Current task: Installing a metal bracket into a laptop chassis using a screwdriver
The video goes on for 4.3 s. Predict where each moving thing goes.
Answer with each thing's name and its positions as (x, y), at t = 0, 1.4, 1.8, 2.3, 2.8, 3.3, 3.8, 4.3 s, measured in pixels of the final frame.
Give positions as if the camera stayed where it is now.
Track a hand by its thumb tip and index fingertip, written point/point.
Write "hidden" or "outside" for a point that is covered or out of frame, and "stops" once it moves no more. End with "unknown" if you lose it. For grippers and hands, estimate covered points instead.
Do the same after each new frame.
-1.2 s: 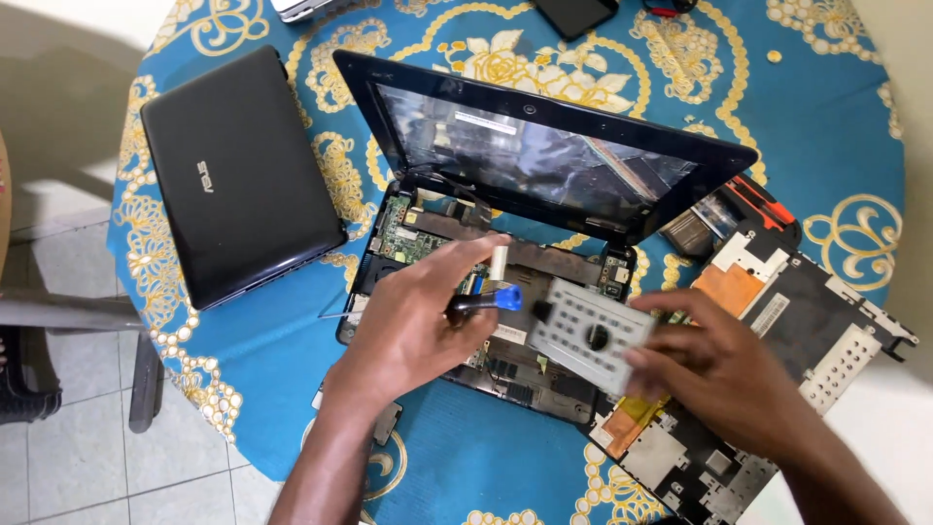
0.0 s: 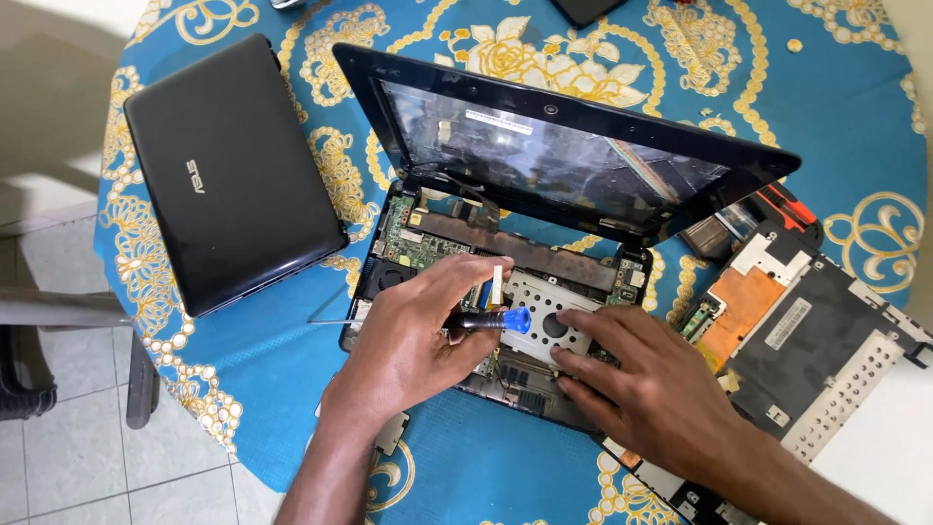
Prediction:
perforated silver metal drive bracket: (554, 321) (541, 314) (539, 311) (536, 308) (557, 301) stops
black screwdriver with blue cap: (469, 321) (455, 312) (455, 312) (461, 313) (512, 334) (522, 345) (533, 339) (533, 339)
yellow ribbon cable: (496, 284) (476, 276) (476, 279) (482, 281) (566, 319) (547, 318) stops
left hand: (499, 328)/(503, 263) (480, 315)/(485, 269) (482, 318)/(484, 268) (488, 323)/(493, 271) (528, 346)/(542, 302) (523, 350)/(534, 325) (539, 345)/(545, 319) (540, 343)/(545, 322)
right hand: (562, 383)/(554, 353) (541, 369)/(549, 361) (541, 362)/(530, 348) (546, 370)/(520, 346) (665, 367)/(641, 341) (607, 386)/(591, 366) (586, 379)/(581, 366) (589, 381)/(580, 364)

